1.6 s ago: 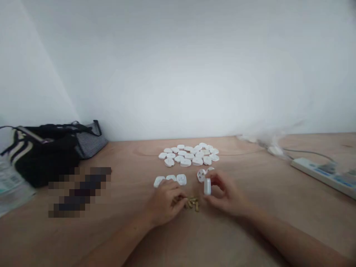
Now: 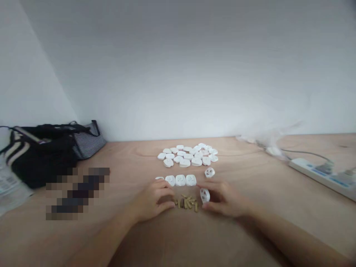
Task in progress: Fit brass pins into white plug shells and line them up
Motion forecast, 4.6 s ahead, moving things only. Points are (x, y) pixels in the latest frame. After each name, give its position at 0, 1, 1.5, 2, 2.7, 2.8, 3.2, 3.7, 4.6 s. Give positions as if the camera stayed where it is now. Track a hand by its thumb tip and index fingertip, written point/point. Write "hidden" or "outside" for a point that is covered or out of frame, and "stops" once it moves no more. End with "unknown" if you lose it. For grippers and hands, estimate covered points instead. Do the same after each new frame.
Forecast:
white plug shell: (205, 195) (205, 196) (207, 189) (198, 177) (205, 177) stops
white plug shell: (210, 173) (210, 173) (210, 173) (210, 173) (211, 174) (212, 174) (217, 174) (214, 188) (218, 177)
pile of brass pins: (187, 203) (187, 203) (187, 203) (187, 203) (187, 203) (187, 203) (192, 205) (196, 207) (193, 202)
left hand: (174, 203)/(176, 200) (176, 204)/(178, 202) (179, 205)/(182, 200) (183, 206)/(187, 187) (186, 201)/(188, 187) (187, 201)/(189, 187) (204, 258)/(215, 221) (203, 222)/(207, 199) (183, 195)/(180, 181)
right hand: (207, 207)/(198, 187) (207, 208)/(204, 191) (209, 198)/(201, 177) (200, 184)/(196, 171) (213, 180)/(209, 171) (212, 183)/(210, 170) (214, 179)/(216, 165) (212, 198)/(208, 184) (216, 182)/(213, 172)

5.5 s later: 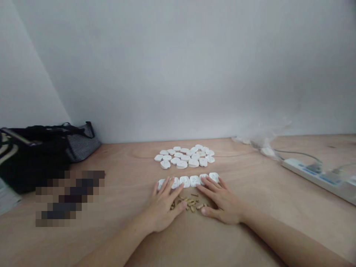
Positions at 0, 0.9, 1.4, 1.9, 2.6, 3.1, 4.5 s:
white plug shell: (162, 183) (168, 183) (189, 203) (194, 200) stops
left hand: (186, 204)/(184, 184) (171, 189)/(171, 173) (193, 220)/(189, 184) (171, 199)/(168, 200) (184, 199)/(185, 204) (187, 200)/(188, 203) (175, 196)/(176, 198)
right hand: (203, 214)/(196, 187) (200, 201)/(196, 186) (190, 223)/(183, 193) (194, 210)/(194, 193) (193, 213)/(191, 194) (191, 217)/(187, 197) (193, 217)/(190, 195)

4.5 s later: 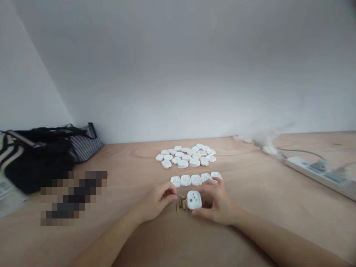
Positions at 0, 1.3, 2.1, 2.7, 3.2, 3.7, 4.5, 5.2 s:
white plug shell: (194, 200) (193, 199) (189, 199) (191, 201) (192, 200) (192, 198) (166, 182) (164, 182)
left hand: (175, 195)/(177, 197) (192, 211)/(193, 190) (190, 211)/(190, 190) (193, 213)/(193, 194) (193, 211)/(194, 192) (196, 211)/(194, 191) (167, 190)/(168, 176) (175, 190)/(179, 171)
right hand: (194, 215)/(191, 194) (191, 217)/(190, 193) (206, 214)/(204, 200) (203, 195)/(204, 197) (195, 201)/(197, 204) (201, 189)/(195, 184) (197, 195)/(196, 190) (199, 197)/(198, 190)

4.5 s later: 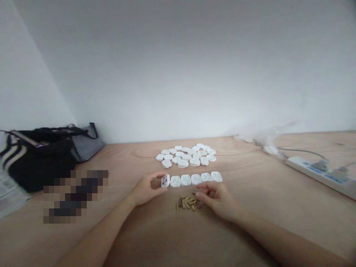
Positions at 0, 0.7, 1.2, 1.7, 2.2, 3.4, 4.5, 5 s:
white plug shell: (175, 181) (175, 181) (188, 192) (195, 196) stops
left hand: (167, 189)/(168, 175) (174, 190)/(178, 170) (185, 202)/(192, 172) (183, 219)/(183, 202) (183, 204)/(186, 203) (184, 199)/(189, 201) (191, 200)/(192, 202) (180, 206)/(180, 205)
right hand: (197, 194)/(196, 189) (199, 196)/(197, 190) (196, 208)/(192, 186) (195, 210)/(193, 193) (196, 210)/(194, 193) (196, 212)/(193, 195) (195, 215)/(191, 195) (195, 212)/(194, 192)

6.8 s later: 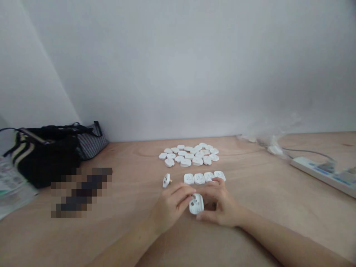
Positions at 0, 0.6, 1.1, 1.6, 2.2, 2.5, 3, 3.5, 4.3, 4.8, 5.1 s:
white plug shell: (196, 204) (196, 202) (192, 196) (192, 198) (194, 200) (195, 201) (196, 200) (197, 199) (180, 175) (176, 179) (176, 179)
left hand: (192, 196)/(197, 195) (196, 219)/(197, 190) (192, 206)/(192, 183) (191, 209)/(193, 186) (193, 211)/(195, 186) (195, 212)/(196, 187) (197, 211)/(197, 188) (199, 209)/(195, 188) (200, 233)/(203, 199) (198, 228)/(199, 194) (191, 210)/(191, 198)
right hand: (198, 220)/(190, 195) (198, 219)/(191, 193) (204, 206)/(200, 187) (213, 204)/(215, 205) (203, 191)/(204, 197) (199, 193)/(204, 198) (197, 197)/(201, 201) (201, 217)/(195, 191) (180, 181)/(182, 172) (186, 188)/(185, 173) (187, 182)/(189, 170)

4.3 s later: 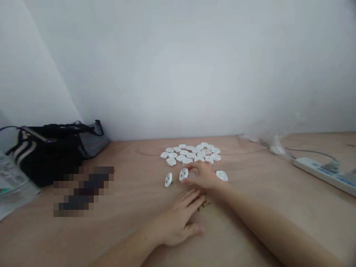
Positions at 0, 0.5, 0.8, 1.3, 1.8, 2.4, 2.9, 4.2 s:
white plug shell: (192, 177) (192, 177) (193, 175) (208, 196) (204, 199) (204, 199) (204, 197) (202, 200)
left hand: (204, 233)/(207, 199) (202, 228)/(203, 194) (194, 210)/(195, 198) (186, 194)/(186, 199) (194, 198)/(198, 203) (198, 198)/(199, 202) (201, 207)/(206, 200) (191, 188)/(195, 187)
right hand: (183, 181)/(185, 172) (189, 188)/(187, 172) (190, 182)/(192, 170) (206, 209)/(204, 190) (201, 214)/(199, 194) (200, 213)/(199, 192) (201, 209)/(203, 189) (200, 215)/(196, 189)

